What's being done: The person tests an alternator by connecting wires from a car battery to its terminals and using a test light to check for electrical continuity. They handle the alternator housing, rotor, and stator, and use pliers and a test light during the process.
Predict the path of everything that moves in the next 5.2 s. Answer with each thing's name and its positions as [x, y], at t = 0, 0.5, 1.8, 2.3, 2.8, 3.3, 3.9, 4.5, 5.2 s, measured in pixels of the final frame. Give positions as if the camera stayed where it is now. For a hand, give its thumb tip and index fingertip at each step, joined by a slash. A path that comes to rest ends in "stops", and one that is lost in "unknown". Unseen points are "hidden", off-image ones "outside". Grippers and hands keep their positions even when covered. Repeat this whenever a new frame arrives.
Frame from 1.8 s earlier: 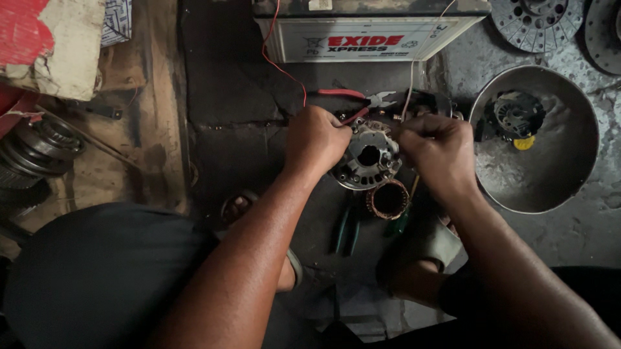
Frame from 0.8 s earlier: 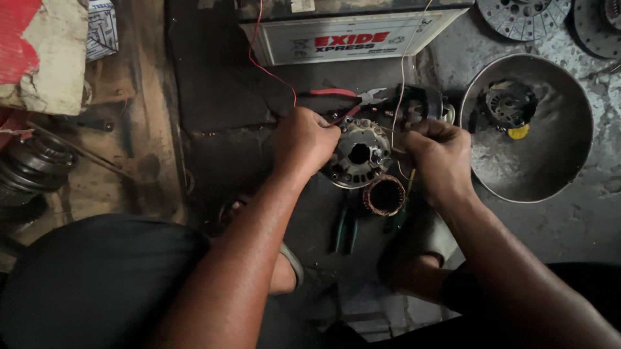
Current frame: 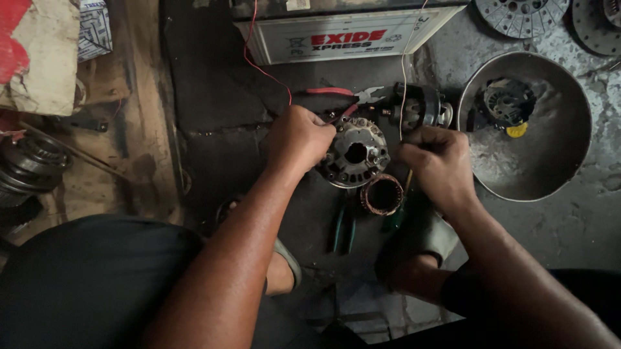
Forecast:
white wire lead: [404, 95] [410, 99] [408, 95] [401, 90] [412, 92] [424, 82] [414, 83] stops
left hand: [330, 129]/[327, 139] [328, 129]/[327, 139] [326, 121]/[329, 116] [354, 117]/[353, 93] [358, 121]/[355, 93] [358, 121]/[355, 94] [365, 122]/[360, 95] [363, 122]/[359, 94] [324, 115]/[323, 106]
right hand: [404, 153]/[400, 153] [420, 164]/[412, 163] [416, 151]/[409, 144] [409, 146]/[412, 132] [421, 141]/[419, 133] [426, 141]/[421, 140] [418, 145]/[420, 135] [413, 142]/[414, 139] [420, 138]/[424, 135]

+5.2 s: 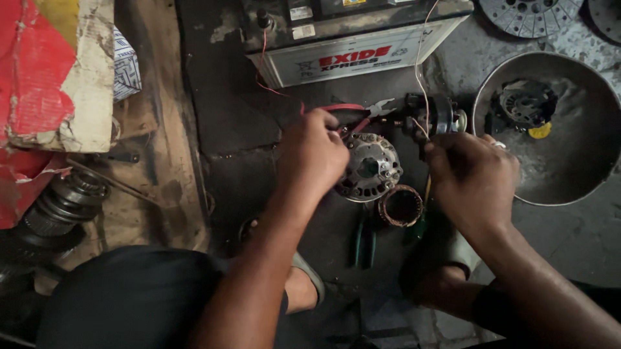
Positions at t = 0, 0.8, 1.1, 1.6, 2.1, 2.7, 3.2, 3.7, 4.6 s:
left hand: [336, 132]/[335, 124] [342, 146]/[334, 153] [342, 147]/[334, 154] [337, 155]/[333, 145] [340, 148]/[337, 150] [340, 152]/[337, 158] [342, 150]/[340, 157] [343, 149]/[337, 156] [350, 144]/[326, 144]
right hand: [433, 148]/[438, 145] [425, 153]/[431, 149] [425, 154]/[429, 148] [424, 154]/[427, 149] [423, 154]/[427, 149] [423, 154]/[425, 149] [421, 154]/[423, 150] [418, 155]/[421, 150] [408, 160]/[405, 155]

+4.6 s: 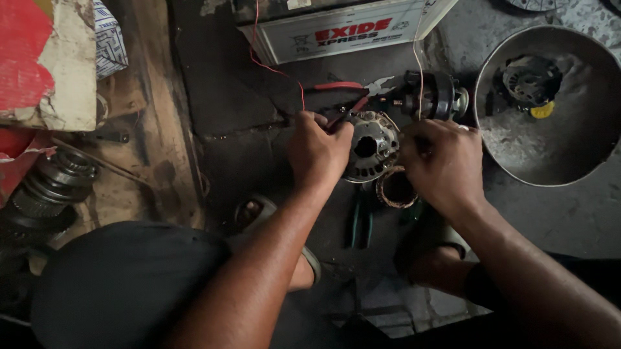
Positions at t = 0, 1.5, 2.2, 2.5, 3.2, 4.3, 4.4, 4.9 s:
white wire lead: [422, 78] [417, 76] [426, 75] [427, 75] [426, 75] [432, 75] [430, 76] [443, 73]
right hand: [407, 139]/[403, 135] [394, 139]/[397, 133] [397, 140]/[400, 134] [396, 139]/[400, 130] [397, 139]/[401, 135] [396, 137]/[403, 130] [394, 139]/[401, 131] [399, 136]/[410, 130]

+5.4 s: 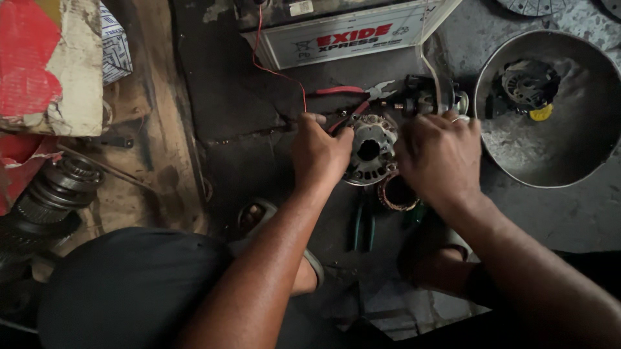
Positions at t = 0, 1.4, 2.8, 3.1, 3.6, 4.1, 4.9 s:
red wire lead: [281, 75] [282, 77] [266, 76] [273, 77] [264, 69] [260, 75] [263, 81]
white wire lead: [435, 78] [435, 78] [407, 98] [427, 79] [419, 81] [411, 108] [412, 110]
left hand: [348, 128]/[320, 118] [345, 130]/[321, 121] [346, 86]/[343, 95] [339, 108]/[335, 113] [327, 99]/[325, 101] [330, 62]/[331, 66] [331, 68]/[327, 71]
right hand: [399, 141]/[405, 132] [423, 135]/[418, 124] [438, 121]/[438, 112] [410, 143]/[417, 137] [409, 129]/[420, 134] [487, 86]/[457, 115] [453, 100]/[445, 118]

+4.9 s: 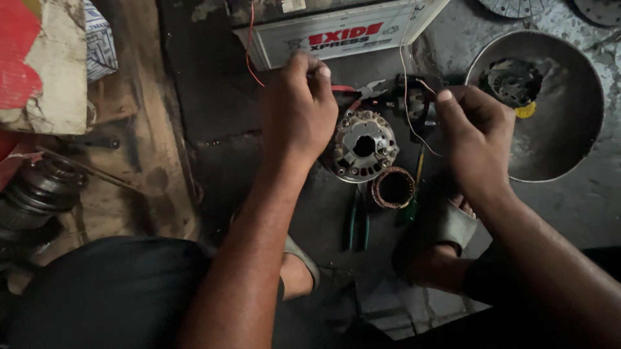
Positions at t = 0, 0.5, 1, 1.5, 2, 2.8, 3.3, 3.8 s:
red wire lead: [255, 78] [256, 78] [257, 79] [266, 83] [275, 92] [279, 92] stops
white wire lead: [406, 107] [403, 104] [405, 101] [402, 90] [400, 96] [395, 91] [401, 88] [401, 84]
left hand: [325, 64]/[321, 68] [328, 76]/[325, 81] [327, 92]/[326, 94] [331, 125]/[327, 132] [338, 133]/[340, 136] [342, 132]/[347, 141] [337, 131]/[345, 137] [337, 131]/[343, 135]
right hand: [445, 95]/[437, 114] [431, 106]/[422, 110] [423, 111]/[417, 123] [415, 114]/[414, 125] [413, 118]/[408, 130] [405, 124]/[403, 138] [392, 132]/[391, 139] [393, 129]/[394, 142]

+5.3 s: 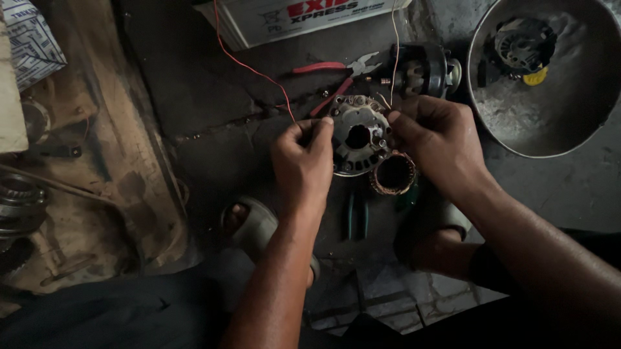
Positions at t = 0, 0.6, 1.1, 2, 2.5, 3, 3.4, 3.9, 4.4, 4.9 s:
red wire lead: [258, 73] [256, 69] [252, 70] [252, 70] [245, 58] [241, 58] [243, 57] [245, 58] stops
white wire lead: [396, 60] [397, 60] [409, 72] [426, 63] [411, 52] [416, 55] [416, 59] [416, 58] [415, 55] [413, 53]
left hand: [328, 119]/[331, 128] [325, 118]/[323, 127] [325, 115]/[321, 121] [325, 116]/[322, 122] [320, 99]/[315, 103] [337, 97]/[332, 102] [339, 100]/[332, 104] [342, 100]/[338, 107] [340, 98]/[337, 104] [356, 95]/[347, 97]
right hand: [394, 116]/[390, 125] [393, 111]/[388, 117] [412, 165]/[416, 151] [435, 129]/[431, 123] [427, 124]/[427, 112] [424, 128]/[426, 115] [420, 143]/[421, 127] [410, 146]/[411, 136] [422, 131]/[428, 118] [419, 136]/[422, 124]

